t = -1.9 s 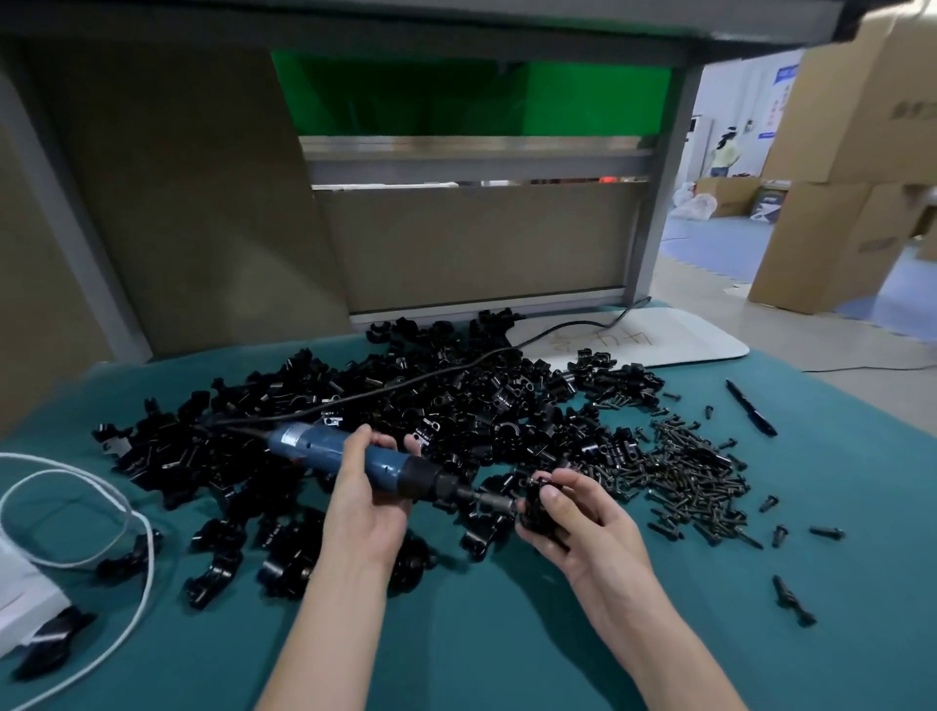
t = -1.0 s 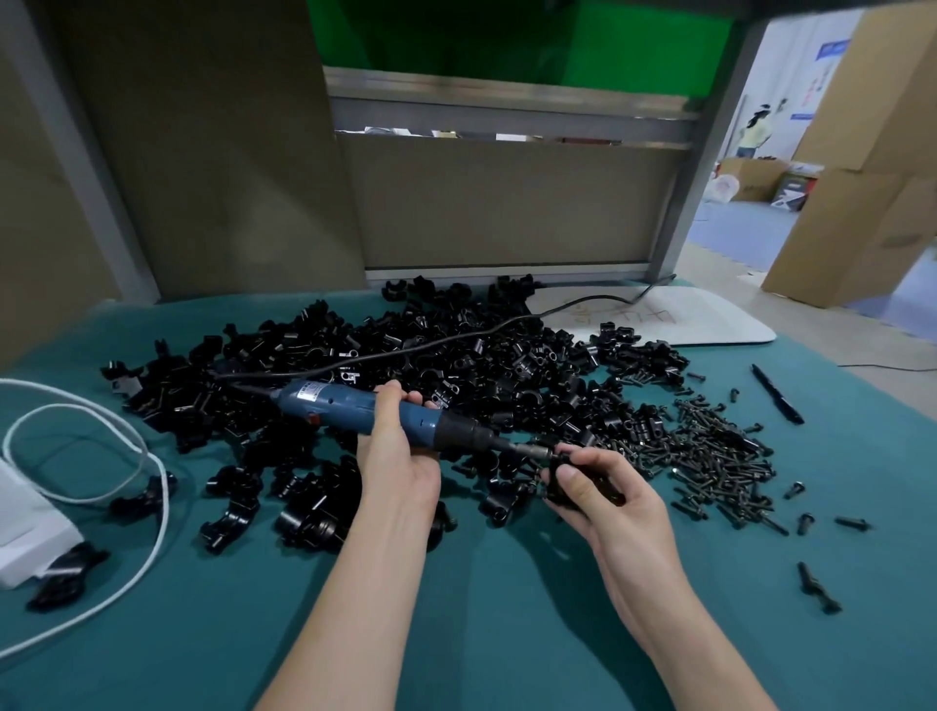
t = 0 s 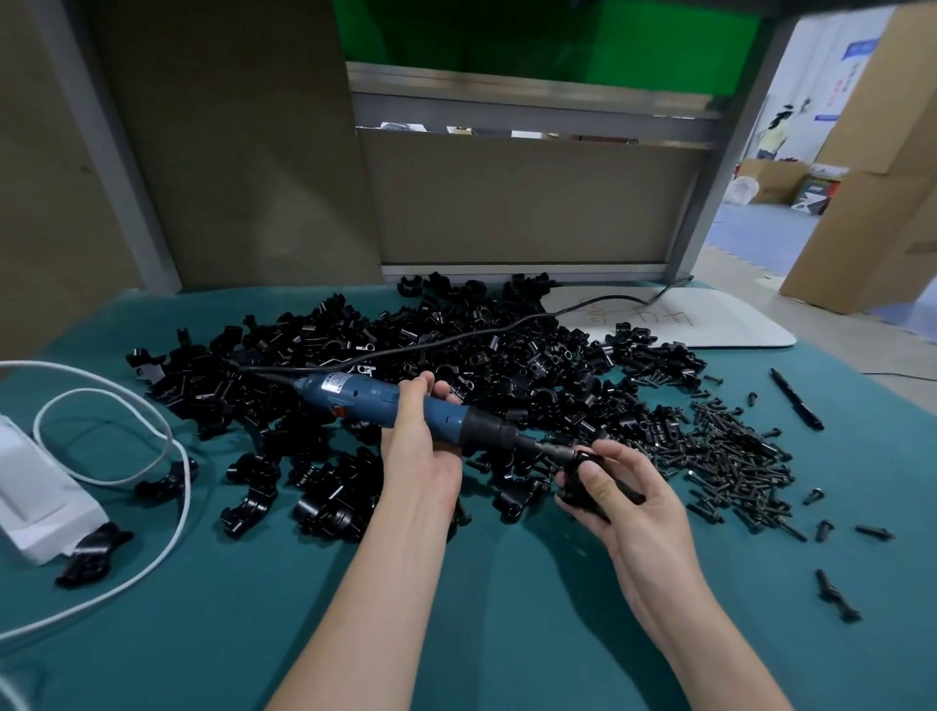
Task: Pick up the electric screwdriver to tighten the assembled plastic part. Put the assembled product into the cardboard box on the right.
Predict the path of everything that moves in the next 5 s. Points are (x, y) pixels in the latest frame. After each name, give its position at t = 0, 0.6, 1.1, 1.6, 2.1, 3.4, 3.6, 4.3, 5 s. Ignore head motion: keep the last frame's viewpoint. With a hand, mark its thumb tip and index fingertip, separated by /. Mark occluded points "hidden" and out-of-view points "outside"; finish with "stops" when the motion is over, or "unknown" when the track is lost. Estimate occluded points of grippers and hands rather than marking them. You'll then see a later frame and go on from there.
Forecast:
blue electric screwdriver: (416, 413) (423, 418) (397, 405) (418, 392) (418, 399) (427, 412) (427, 412) (412, 414) (411, 420)
assembled black plastic clamp: (591, 481) (604, 475) (608, 466) (593, 475) (594, 479) (593, 481) (594, 482) (599, 480) (624, 487)
left hand: (436, 376)/(433, 377) (444, 376)/(438, 377) (406, 366)/(399, 377) (444, 361)/(437, 371) (442, 371)/(435, 378) (452, 384)/(445, 391) (453, 385)/(447, 393) (403, 385)/(391, 401) (635, 501)/(614, 460)
right hand: (587, 472)/(586, 454) (587, 470)/(587, 437) (607, 461)/(604, 435) (605, 462)/(589, 446) (602, 463)/(588, 443) (599, 464)/(584, 447) (598, 463)/(586, 445) (608, 457)/(591, 445) (633, 455)/(613, 446)

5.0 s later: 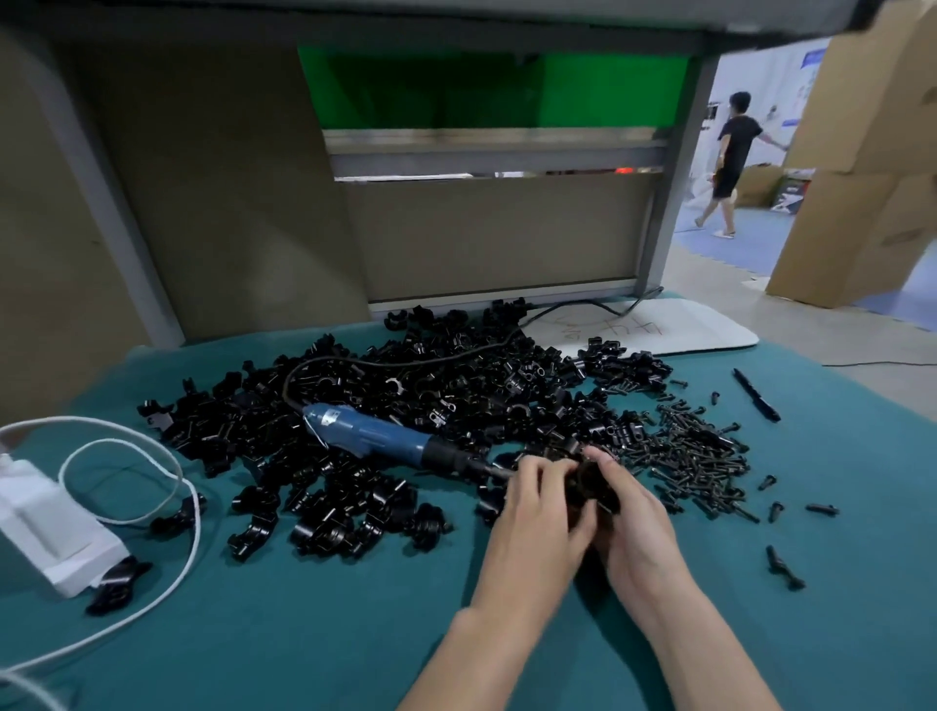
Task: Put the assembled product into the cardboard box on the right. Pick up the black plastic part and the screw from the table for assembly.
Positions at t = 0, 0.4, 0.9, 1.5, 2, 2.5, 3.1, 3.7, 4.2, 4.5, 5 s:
assembled black plastic clamp: (587, 485) (586, 493) outside hidden hidden hidden hidden hidden hidden hidden hidden
left hand: (596, 497)/(576, 462) (584, 505)/(582, 490) outside (689, 533)/(674, 482) (421, 491)/(395, 458) (406, 478)/(412, 470) (328, 445)/(342, 443) (334, 443)/(339, 446) (322, 451)/(330, 444) (327, 447)/(334, 441) (327, 442)/(333, 442)
right hand: (593, 456)/(576, 450) (607, 493)/(579, 478) outside (857, 587)/(849, 532) (532, 455)/(558, 422) (533, 453)/(548, 430) (553, 440)/(558, 425) (548, 445)/(552, 423) (417, 386)/(417, 375) (410, 376)/(402, 353) (404, 377)/(400, 361)

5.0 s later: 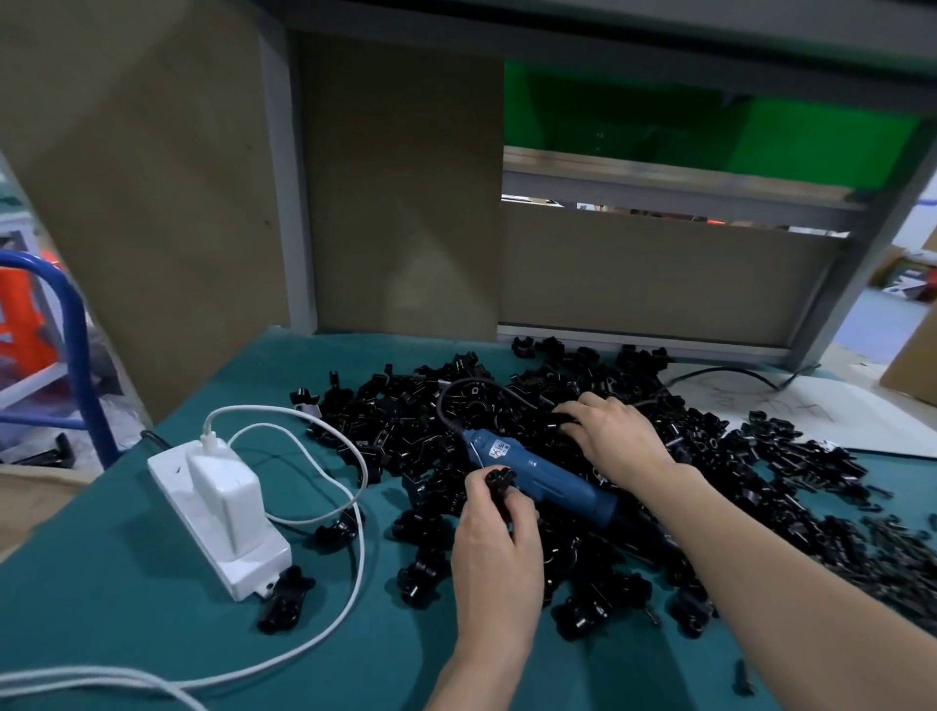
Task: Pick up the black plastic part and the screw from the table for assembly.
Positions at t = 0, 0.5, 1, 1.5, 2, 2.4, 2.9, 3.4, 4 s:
black plastic clamp half: (501, 482) (515, 485) (625, 564) (675, 576) (693, 585) (692, 585) (709, 588) outside outside
black plastic clamp half: hidden (702, 468) (709, 615) (702, 575) (711, 580) (715, 581) (725, 583) outside outside
left hand: (514, 487)/(526, 491) (533, 489)/(533, 474) (618, 544)/(642, 529) (681, 595)/(701, 549) (704, 607)/(718, 561) (703, 610)/(710, 558) (721, 622)/(742, 576) (839, 568)/(819, 549) (867, 580)/(830, 558)
right hand: (564, 420)/(556, 400) (707, 463)/(695, 441) (701, 600)/(664, 574) (718, 572)/(683, 532) (718, 587)/(680, 543) (713, 576)/(674, 555) (726, 570)/(680, 552) outside outside

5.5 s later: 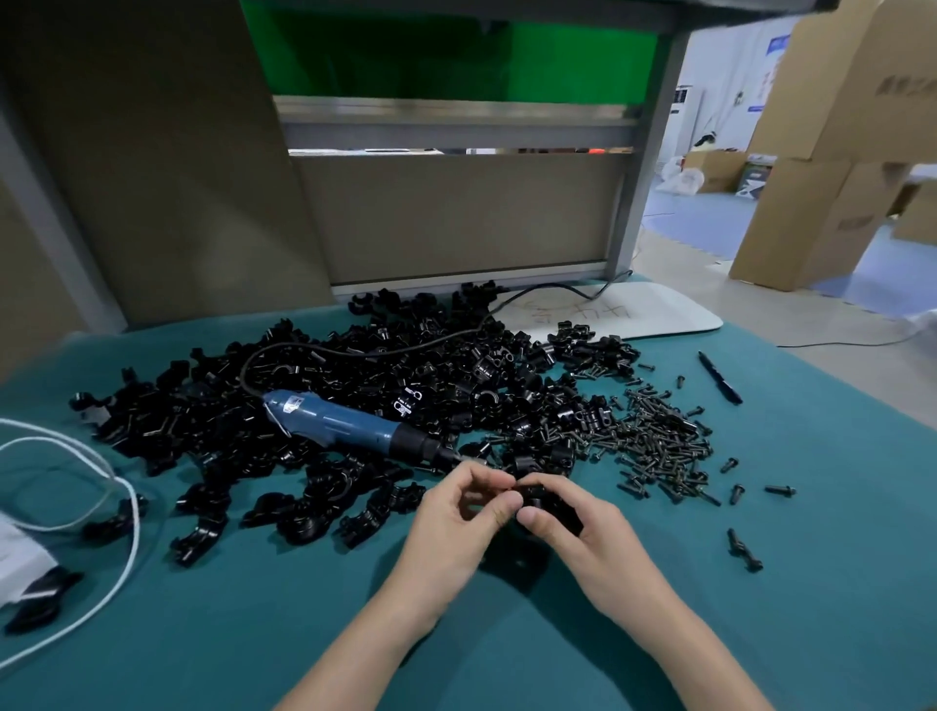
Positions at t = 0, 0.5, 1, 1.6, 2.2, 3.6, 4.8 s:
black plastic clamp half: (539, 501) (539, 503) (538, 504) (537, 508) (537, 511) (574, 488) (564, 498)
black plastic clamp half: (555, 507) (555, 507) (554, 508) (553, 512) (553, 516) (583, 489) (573, 502)
left hand: (518, 495)/(517, 485) (515, 492)/(512, 482) (513, 495)/(517, 488) (510, 496)/(513, 498) (508, 490)/(514, 501) (528, 490)/(532, 477) (553, 506)/(550, 500)
right hand: (520, 508)/(511, 482) (521, 511)/(513, 485) (522, 511)/(515, 483) (519, 513)/(511, 489) (516, 515)/(508, 491) (587, 462)/(552, 467) (565, 472)/(535, 472)

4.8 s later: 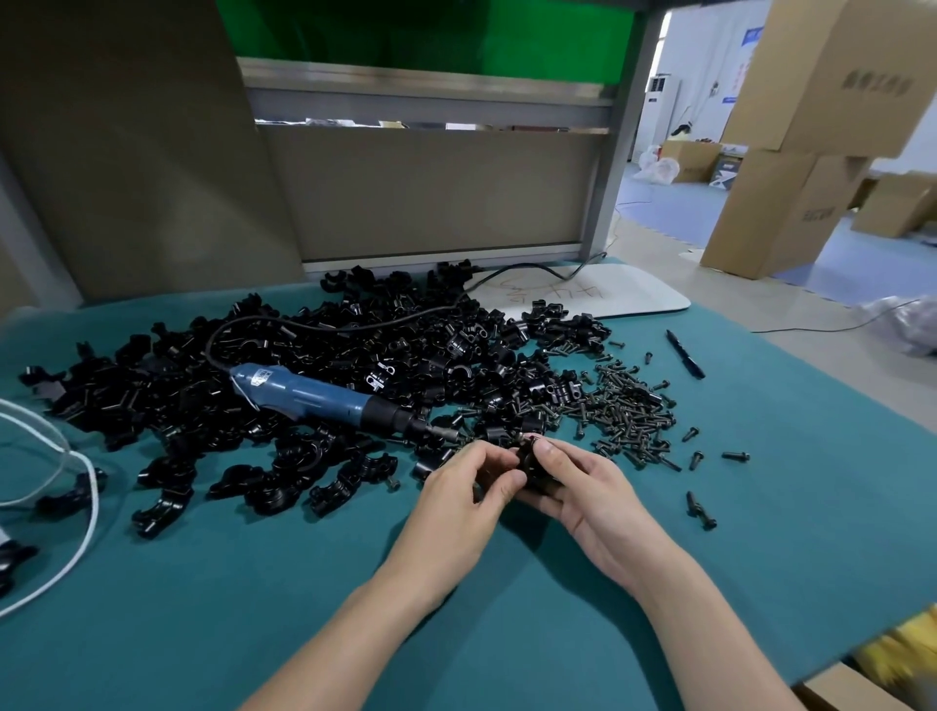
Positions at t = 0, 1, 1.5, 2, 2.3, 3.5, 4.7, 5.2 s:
left hand: (523, 470)/(520, 465) (518, 469)/(517, 475) (521, 473)/(519, 466) (520, 470)/(517, 469) (515, 479)/(516, 477) (514, 477)/(511, 479) (517, 481)/(516, 477) (494, 442)/(506, 466)
right hand: (535, 438)/(506, 439) (536, 440)/(509, 438) (534, 440)/(506, 436) (533, 440)/(506, 438) (532, 442)/(508, 440) (530, 447)/(507, 443) (534, 446)/(510, 442) (506, 468)/(495, 447)

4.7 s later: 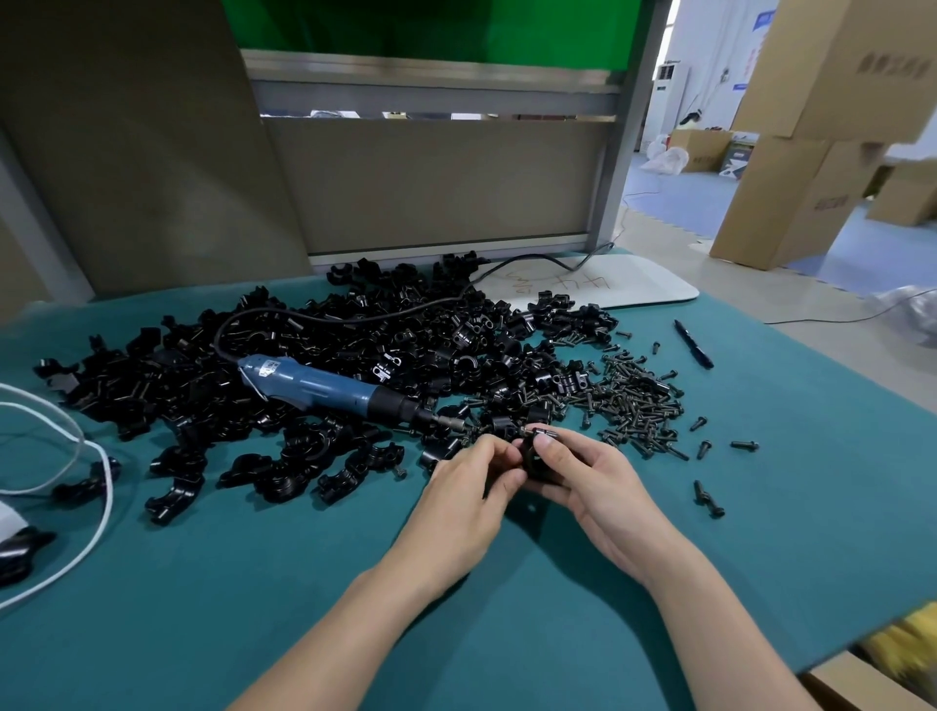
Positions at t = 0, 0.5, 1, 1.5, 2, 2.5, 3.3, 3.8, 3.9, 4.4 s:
black plastic clamp half: (536, 457) (532, 462) (530, 462) (535, 455) (521, 471) stops
left hand: (523, 470)/(522, 466) (500, 431)/(511, 454) (503, 442)/(508, 455) (503, 441)/(508, 461) (488, 445)/(486, 489) (488, 454)/(481, 475) (489, 441)/(486, 491) (479, 464)/(476, 483) (490, 458)/(480, 479) (484, 464)/(476, 485)
right hand: (539, 435)/(516, 431) (511, 456)/(500, 436) (511, 464)/(505, 430) (514, 468)/(512, 438) (501, 488)/(493, 448) stops

